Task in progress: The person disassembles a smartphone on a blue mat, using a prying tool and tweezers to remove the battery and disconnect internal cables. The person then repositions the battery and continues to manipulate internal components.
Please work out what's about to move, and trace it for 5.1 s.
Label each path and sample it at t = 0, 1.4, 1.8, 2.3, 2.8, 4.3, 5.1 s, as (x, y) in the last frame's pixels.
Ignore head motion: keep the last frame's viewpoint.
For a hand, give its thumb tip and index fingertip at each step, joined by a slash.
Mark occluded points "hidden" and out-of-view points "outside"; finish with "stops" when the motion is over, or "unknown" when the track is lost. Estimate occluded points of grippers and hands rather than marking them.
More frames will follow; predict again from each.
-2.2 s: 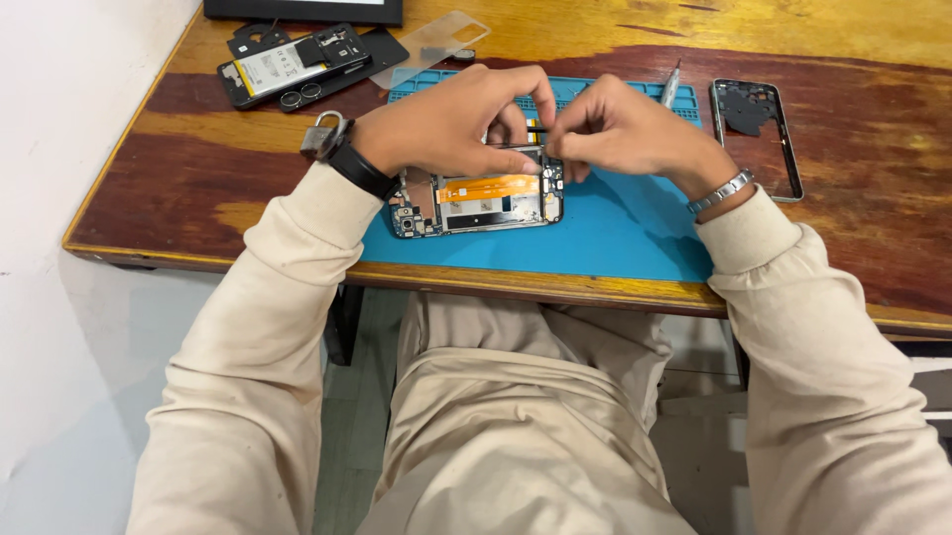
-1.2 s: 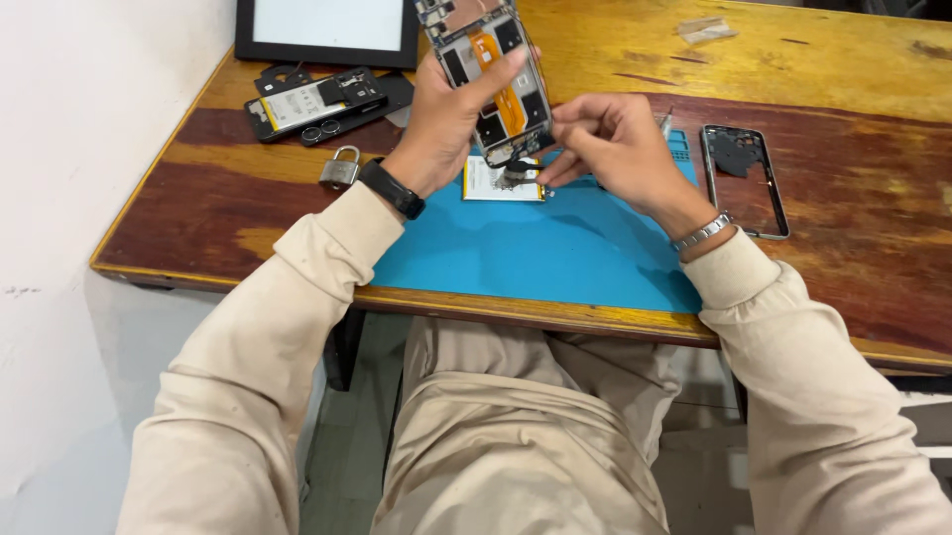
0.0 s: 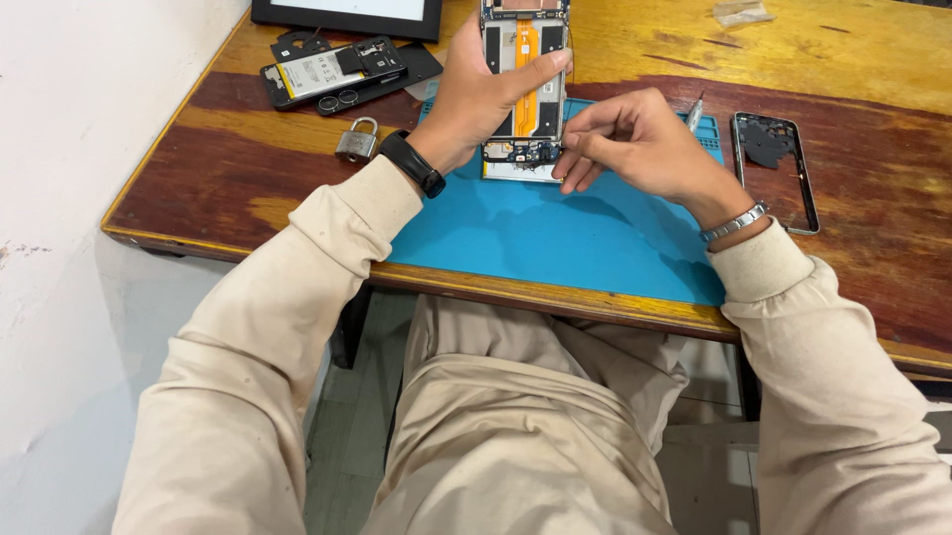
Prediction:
left hand: (557, 62)/(542, 29) (566, 69)/(550, 31) (565, 71)/(552, 32) (573, 85)/(550, 31) (576, 87)/(547, 25) (571, 82)/(529, 11) (573, 85)/(532, 9)
right hand: (573, 138)/(562, 150) (569, 140)/(565, 156) (568, 141)/(565, 158) (569, 135)/(563, 152) (569, 134)/(561, 149) (578, 130)/(566, 130) (580, 131)/(567, 136)

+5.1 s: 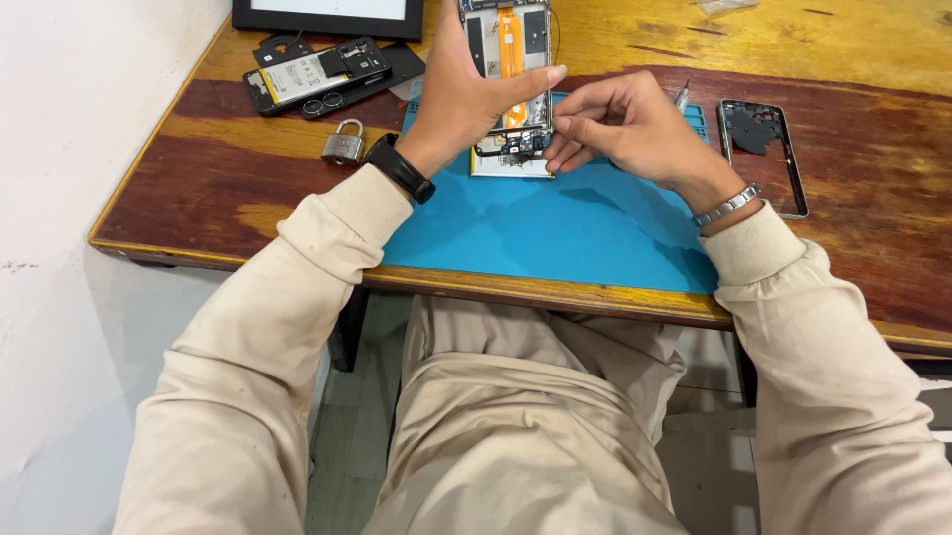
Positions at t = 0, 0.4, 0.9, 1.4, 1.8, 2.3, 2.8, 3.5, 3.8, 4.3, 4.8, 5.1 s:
opened smartphone chassis with orange flex cable: (509, 55) (508, 56) (512, 56) (516, 58) (521, 66) (526, 79) (532, 86) (543, 99) (540, 97) (538, 93) (533, 86) (534, 86)
left hand: (554, 75)/outside (555, 78)/(509, 1) (548, 66)/(508, 2) (550, 71)/(518, 4) (554, 84)/outside (555, 94)/outside (557, 106)/(539, 2) (561, 129)/(559, 20) (560, 131)/(561, 30) (560, 118)/(555, 33) (559, 107)/(547, 32) (560, 107)/(546, 28)
right hand: (564, 122)/(552, 128) (563, 122)/(552, 130) (565, 120)/(555, 127) (562, 118)/(556, 129) (567, 120)/(559, 130) (569, 122)/(565, 127) (571, 117)/(565, 128) (589, 113)/(575, 119) (591, 100)/(580, 107) (589, 103)/(576, 97) (573, 127)/(562, 117) (572, 125)/(565, 116)

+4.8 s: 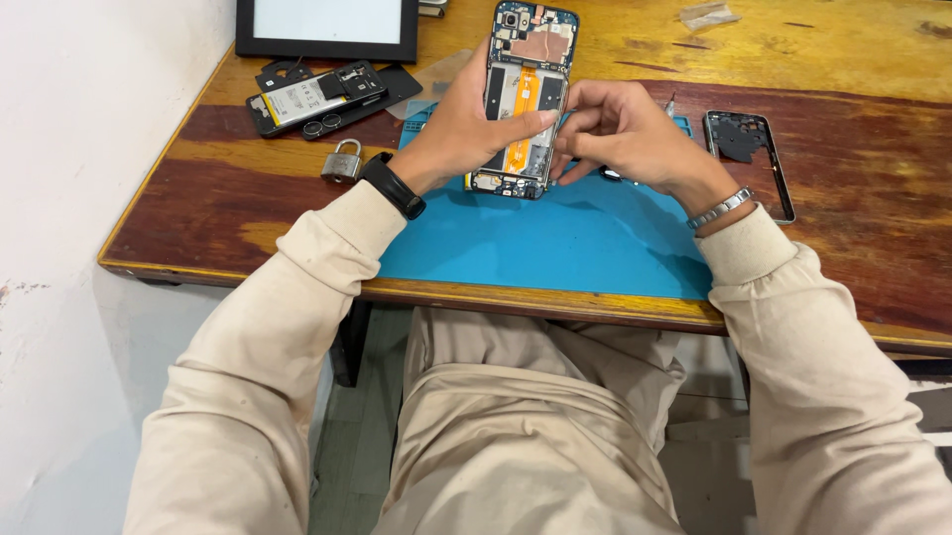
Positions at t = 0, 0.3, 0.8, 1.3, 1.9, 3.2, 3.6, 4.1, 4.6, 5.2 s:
opened smartphone chassis with orange flex cable: (524, 101) (524, 101) (524, 101) (525, 102) (529, 103) (530, 111) (530, 118) stops
right hand: (564, 139)/(553, 130) (563, 137)/(555, 129) (565, 138)/(558, 131) (567, 128)/(563, 133) (577, 123)/(567, 133) (579, 109)/(569, 145) (584, 122)/(570, 153) (591, 117)/(580, 130) (573, 116)/(578, 132) (606, 73)/(595, 106)

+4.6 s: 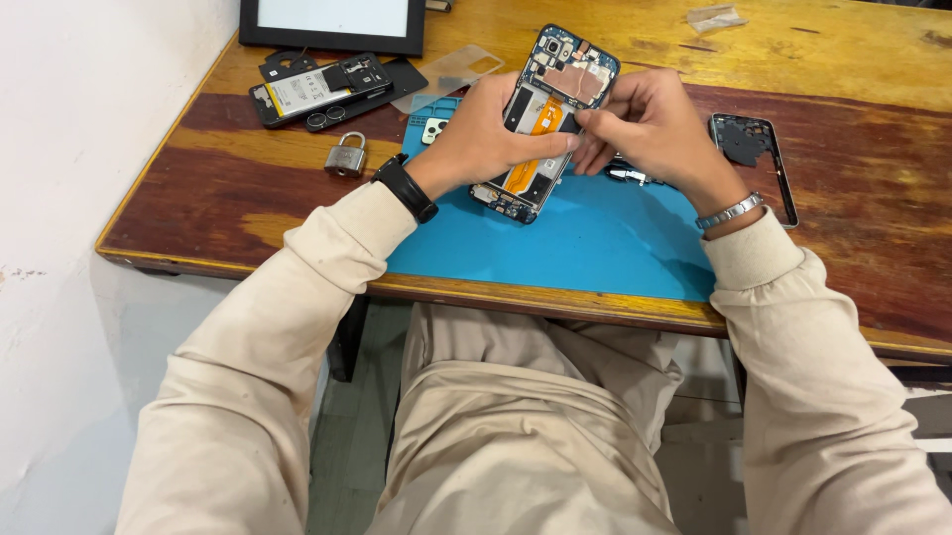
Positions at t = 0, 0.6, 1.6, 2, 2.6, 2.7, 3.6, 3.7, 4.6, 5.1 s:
left hand: (570, 146)/(556, 121) (572, 143)/(557, 115) (570, 136)/(554, 108) (568, 134)/(552, 106) (567, 134)/(549, 107) (568, 133)/(545, 108) (566, 130)/(546, 105) (566, 129)/(546, 104) (567, 129)/(550, 95) (563, 124)/(539, 102)
right hand: (582, 115)/(587, 131) (617, 73)/(605, 105) (613, 68)/(600, 98) (596, 92)/(595, 101) (579, 108)/(592, 104) (580, 105)/(590, 103) (584, 105)/(583, 99) (585, 103)/(581, 95) (579, 99)/(592, 98) (579, 89)/(576, 97)

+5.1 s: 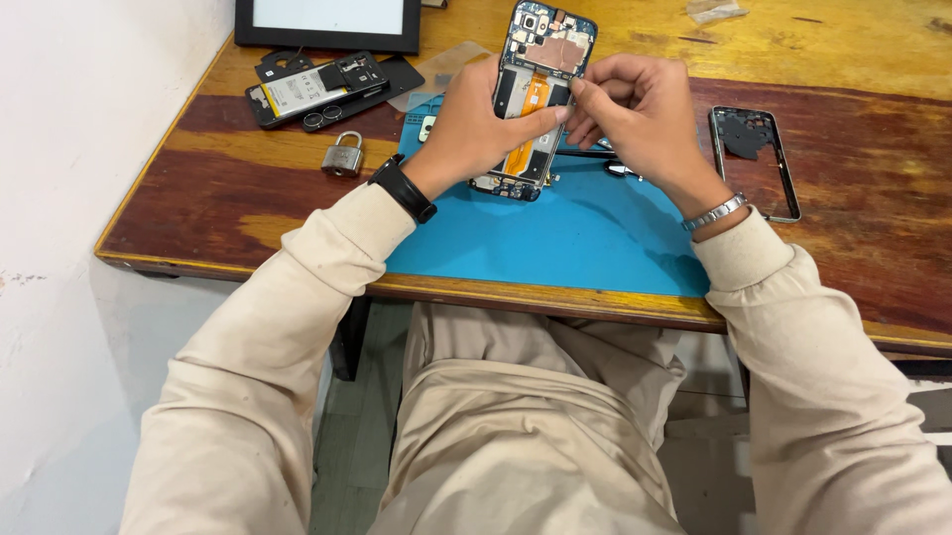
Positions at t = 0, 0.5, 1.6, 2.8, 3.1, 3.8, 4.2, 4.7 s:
right hand: (575, 82)/(572, 90) (586, 68)/(574, 92) (565, 102)/(580, 87) (574, 86)/(580, 93) (577, 84)/(580, 94) (567, 97)/(581, 97) (574, 89)/(577, 95) (576, 88)/(574, 93)

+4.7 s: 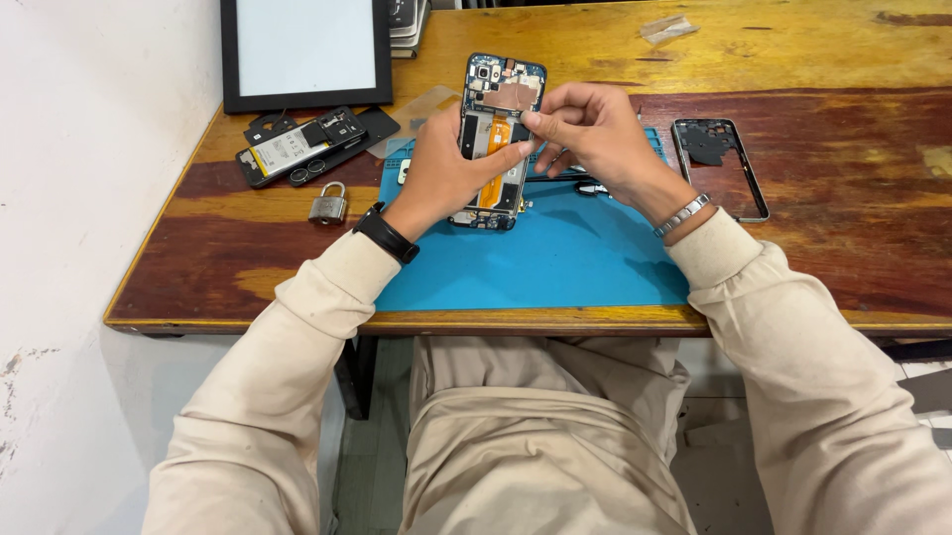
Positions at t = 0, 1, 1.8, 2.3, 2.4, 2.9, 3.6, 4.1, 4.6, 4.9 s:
opened smartphone chassis with orange flex cable: (498, 141) (502, 144) (501, 141) (497, 141) (497, 141) (493, 149) (483, 157) stops
left hand: (526, 150)/(503, 131) (527, 155)/(507, 134) (526, 153)/(507, 131) (523, 144)/(505, 130) (524, 144)/(508, 132) (512, 127)/(487, 92) (513, 126)/(489, 98) (520, 137)/(494, 101) stops

